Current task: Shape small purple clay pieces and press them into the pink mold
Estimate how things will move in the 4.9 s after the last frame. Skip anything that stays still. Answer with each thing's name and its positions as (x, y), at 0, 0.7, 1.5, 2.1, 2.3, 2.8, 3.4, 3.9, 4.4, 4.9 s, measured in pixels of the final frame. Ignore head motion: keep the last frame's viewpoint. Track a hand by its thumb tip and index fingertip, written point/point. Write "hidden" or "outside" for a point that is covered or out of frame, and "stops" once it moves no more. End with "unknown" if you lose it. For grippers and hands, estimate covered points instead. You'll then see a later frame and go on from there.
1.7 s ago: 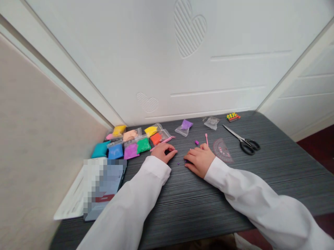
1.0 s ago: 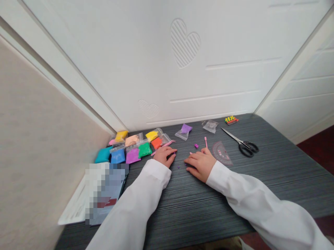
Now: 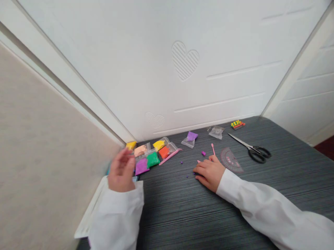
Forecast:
left hand: (131, 159)/(124, 148) (172, 157)/(172, 155) (181, 164)/(184, 162) (179, 163)/(181, 162) (178, 163)/(180, 162) (178, 163)/(180, 160) (179, 163)/(180, 162) (178, 163)/(181, 160) (178, 164)/(180, 163) (181, 163)/(180, 165)
right hand: (197, 176)/(194, 173) (209, 147)/(206, 141) (197, 172)/(195, 170) (196, 174)/(195, 174) (198, 172)/(197, 173) (198, 174)/(195, 172) (198, 175)/(200, 173) (198, 175)/(198, 174) stops

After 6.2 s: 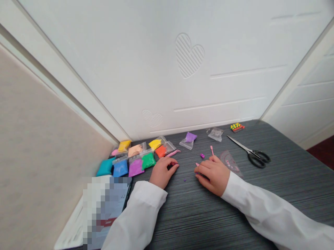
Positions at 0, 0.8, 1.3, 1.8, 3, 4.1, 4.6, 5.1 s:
right hand: (199, 176)/(196, 174) (198, 178)/(199, 177) (198, 178)/(198, 177) (197, 179)/(199, 177) (194, 181)/(195, 179) (190, 188)/(184, 177) (200, 180)/(194, 173) (199, 185)/(192, 177)

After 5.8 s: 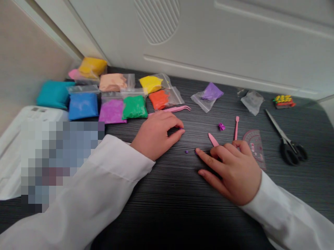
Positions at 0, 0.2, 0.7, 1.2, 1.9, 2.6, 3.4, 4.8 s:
small purple clay piece: (196, 151) (194, 154) (191, 160) (191, 161) (198, 153) (191, 156) (196, 152) (211, 140)
right hand: (204, 176)/(196, 154) (202, 180)/(194, 156) (202, 186)/(193, 157) (201, 188)/(192, 159) (200, 186)/(194, 155) (200, 190)/(192, 155) (200, 195)/(194, 156) (212, 164)/(215, 137)

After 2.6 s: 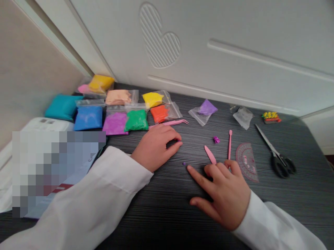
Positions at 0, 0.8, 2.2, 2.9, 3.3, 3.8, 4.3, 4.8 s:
small purple clay piece: (188, 167) (193, 163) (206, 152) (206, 157) (202, 164) (197, 166) stops
right hand: (195, 202)/(189, 167) (196, 207)/(190, 167) (207, 176)/(210, 149) (210, 159)/(210, 158) (206, 168)/(203, 163) (203, 172)/(197, 164) (206, 168)/(197, 163) (215, 166)/(217, 166)

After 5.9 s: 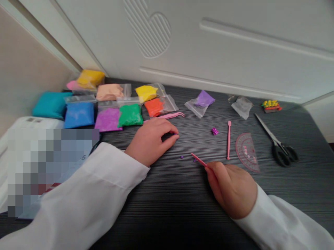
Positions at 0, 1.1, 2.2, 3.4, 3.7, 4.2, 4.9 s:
pink plastic clay knife: (201, 162) (198, 159) (203, 165) (208, 143) (206, 143) (213, 151) (213, 151)
small purple clay piece: (194, 158) (194, 158) (194, 158) (194, 158) (194, 158) (196, 158) (216, 160)
right hand: (209, 172)/(209, 173) (208, 172)/(208, 175) (212, 173)/(212, 174) (217, 155)/(208, 138) (209, 159)/(204, 142) (202, 160)/(196, 154) (219, 161)/(216, 150)

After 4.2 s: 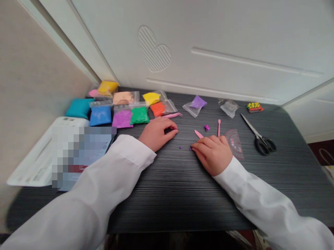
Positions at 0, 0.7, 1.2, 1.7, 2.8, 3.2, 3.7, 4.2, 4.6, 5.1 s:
small purple clay piece: (192, 147) (205, 144) (207, 146) (208, 146) (204, 151) (204, 149) (205, 151) (206, 151) (189, 148) (189, 150)
right hand: (196, 149)/(192, 146) (207, 147)/(205, 138) (205, 149)/(209, 146) (208, 150)/(211, 145) (211, 157)/(203, 149) (211, 156)/(206, 148) (209, 158)/(208, 150) (207, 158)/(208, 152) (194, 153)/(189, 149) (193, 152)/(191, 150)

